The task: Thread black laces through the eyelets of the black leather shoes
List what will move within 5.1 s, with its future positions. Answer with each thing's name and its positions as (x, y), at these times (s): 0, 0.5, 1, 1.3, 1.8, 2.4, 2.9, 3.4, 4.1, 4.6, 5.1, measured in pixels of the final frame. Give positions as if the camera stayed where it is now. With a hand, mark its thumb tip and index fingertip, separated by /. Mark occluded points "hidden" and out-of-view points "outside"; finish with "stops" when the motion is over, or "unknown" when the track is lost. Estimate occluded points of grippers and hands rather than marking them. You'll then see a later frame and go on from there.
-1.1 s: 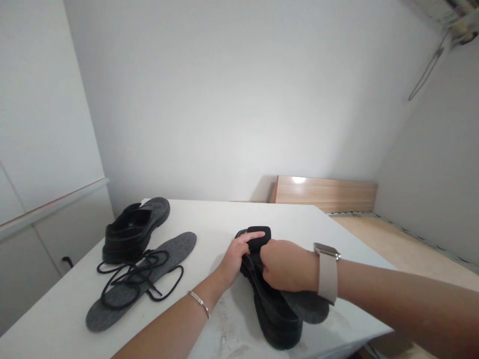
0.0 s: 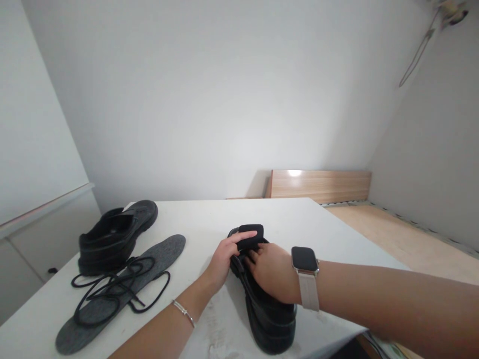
black leather shoe: (263, 299) (262, 301) (242, 276) stops
black shoelace: (111, 290) (111, 290) (111, 290) (125, 283) (148, 257) (282, 211) (268, 208) (267, 232) (252, 238) (222, 217) (240, 236)
left hand: (239, 254)/(257, 235) (241, 253)/(258, 234) (229, 252)/(244, 246) (134, 252)/(152, 254) (164, 226)/(163, 233) (270, 225)/(267, 222) (187, 208)/(193, 210) (171, 209)/(176, 206) (219, 215)/(239, 223) (163, 206)/(165, 198) (118, 199)/(97, 184)
right hand: (255, 276)/(242, 270) (270, 293)/(249, 281) (246, 318)/(240, 322) (239, 230)/(236, 245) (251, 214)/(245, 221) (276, 200)/(270, 206) (294, 195)/(293, 197) (286, 202)/(285, 203) (252, 238)/(250, 238) (299, 193)/(303, 201) unknown

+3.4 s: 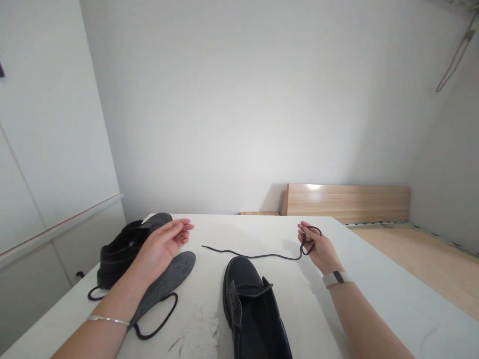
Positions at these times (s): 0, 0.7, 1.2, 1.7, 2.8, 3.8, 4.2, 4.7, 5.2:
black leather shoe: (253, 311) (253, 311) (253, 311) (253, 311) (253, 311) (250, 296) stops
black shoelace: (283, 256) (263, 270) (232, 239) (251, 259) (239, 253) (236, 253) (237, 253) (238, 254) (242, 254)
left hand: (183, 226)/(188, 223) (229, 238)/(250, 248) (176, 223)/(178, 216) (138, 214)/(122, 200) (231, 272)/(225, 294) (226, 291)/(229, 292) (223, 290)/(228, 293) (227, 289)/(231, 291) (232, 287)/(238, 277)
right hand: (304, 223)/(304, 224) (263, 271)/(261, 269) (319, 216)/(325, 225) unknown

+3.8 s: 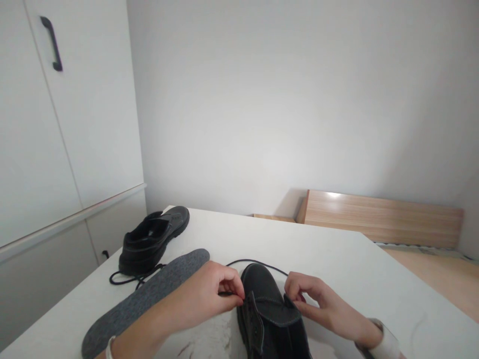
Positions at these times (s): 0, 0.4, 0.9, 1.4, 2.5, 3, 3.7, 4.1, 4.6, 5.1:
black leather shoe: (270, 314) (271, 315) (270, 317) (271, 316) (274, 338) (274, 338) (274, 338) (274, 338) (275, 335) (276, 332)
black shoelace: (257, 261) (258, 262) (258, 262) (263, 264) (271, 282) (268, 278) (271, 264) (355, 263) hidden hidden
left hand: (243, 302)/(246, 304) (240, 301)/(245, 305) (244, 300)/(248, 302) (251, 299)/(256, 289) (265, 263)/(267, 268) (258, 240)/(258, 244) (257, 234)/(257, 232) (280, 269)/(278, 277) (296, 329)/(295, 307) (294, 347)/(285, 259)
right hand: (290, 301)/(297, 309) (289, 301)/(297, 310) (289, 301)/(295, 311) (289, 305)/(285, 296) (269, 257)/(273, 260) (269, 254)/(270, 255) (301, 248)/(293, 252) unknown

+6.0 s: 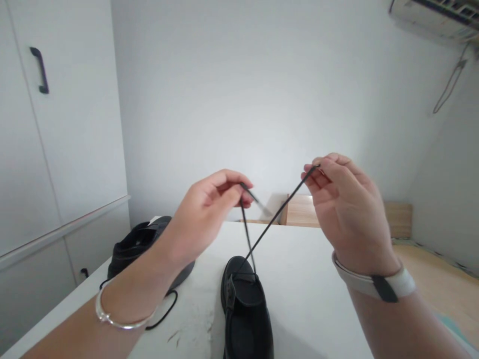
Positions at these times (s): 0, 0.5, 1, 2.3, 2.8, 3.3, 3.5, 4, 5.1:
black leather shoe: (245, 310) (245, 310) (245, 310) (245, 310) (248, 297) (247, 296) (246, 295) (245, 295) (239, 300)
black shoelace: (251, 249) (248, 275) (244, 275) (244, 277) (245, 276) (246, 277) (248, 277) (246, 277) (239, 279)
left hand: (241, 188)/(248, 185) (160, 224)/(162, 229) (210, 257)/(212, 262) (216, 289)/(221, 296) (223, 282)/(229, 289) (226, 283)/(235, 283) (228, 284)/(242, 280) (225, 290)/(239, 286) (224, 280)/(234, 286)
right hand: (320, 160)/(327, 165) (348, 249)/(349, 250) (284, 254)/(281, 257) (261, 280)/(265, 287) (260, 281)/(265, 289) (262, 284)/(266, 291) (263, 285)/(264, 290) (260, 295)/(253, 290) (244, 306)/(242, 313)

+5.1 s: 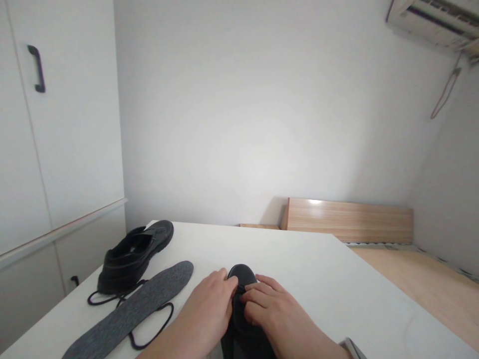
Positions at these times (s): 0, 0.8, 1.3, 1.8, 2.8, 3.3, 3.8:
black shoelace: (241, 290) (246, 292) (256, 293) (260, 301) (243, 296) stops
left hand: (225, 291)/(236, 298) (236, 291)/(244, 299) (253, 206)/(261, 216) (285, 217)/(285, 222) (212, 222)/(227, 236) (161, 247)/(173, 242) (165, 238)/(177, 236)
right hand: (247, 321)/(245, 329) (254, 315)/(248, 324) (302, 230)/(297, 232) (281, 229)/(281, 228) (332, 228)/(327, 238) (353, 267)/(352, 276) (358, 263)/(358, 269)

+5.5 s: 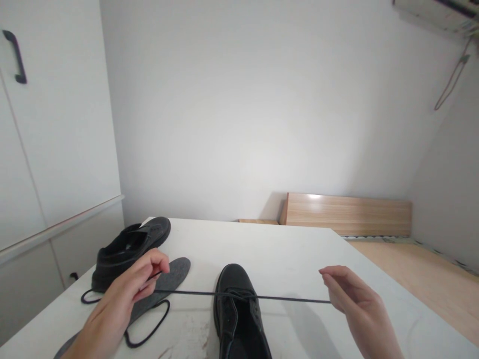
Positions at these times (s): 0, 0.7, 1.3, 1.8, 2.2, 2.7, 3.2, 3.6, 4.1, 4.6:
black leather shoe: (239, 314) (239, 314) (240, 314) (242, 322) (239, 332) (234, 342) (238, 335) stops
black shoelace: (238, 295) (241, 292) (240, 294) (243, 296) (241, 293) (237, 300) (252, 303) (251, 300) (247, 290) (243, 294)
left hand: (152, 259)/(159, 274) (223, 302)/(223, 314) (225, 304)/(226, 314) (226, 321)/(239, 293) (216, 306)/(230, 311) (226, 291)/(237, 300) (264, 262)/(261, 262) (258, 269)/(262, 270) (241, 268)/(254, 271) (213, 242)/(214, 245)
right hand: (322, 275)/(320, 276) (264, 308)/(262, 316) (259, 304)/(256, 315) (265, 330)/(243, 294) (267, 324)/(245, 314) (254, 299)/(237, 301) (250, 257)/(251, 270) (259, 256)/(249, 250) (248, 284)/(243, 265) (288, 258)/(281, 259)

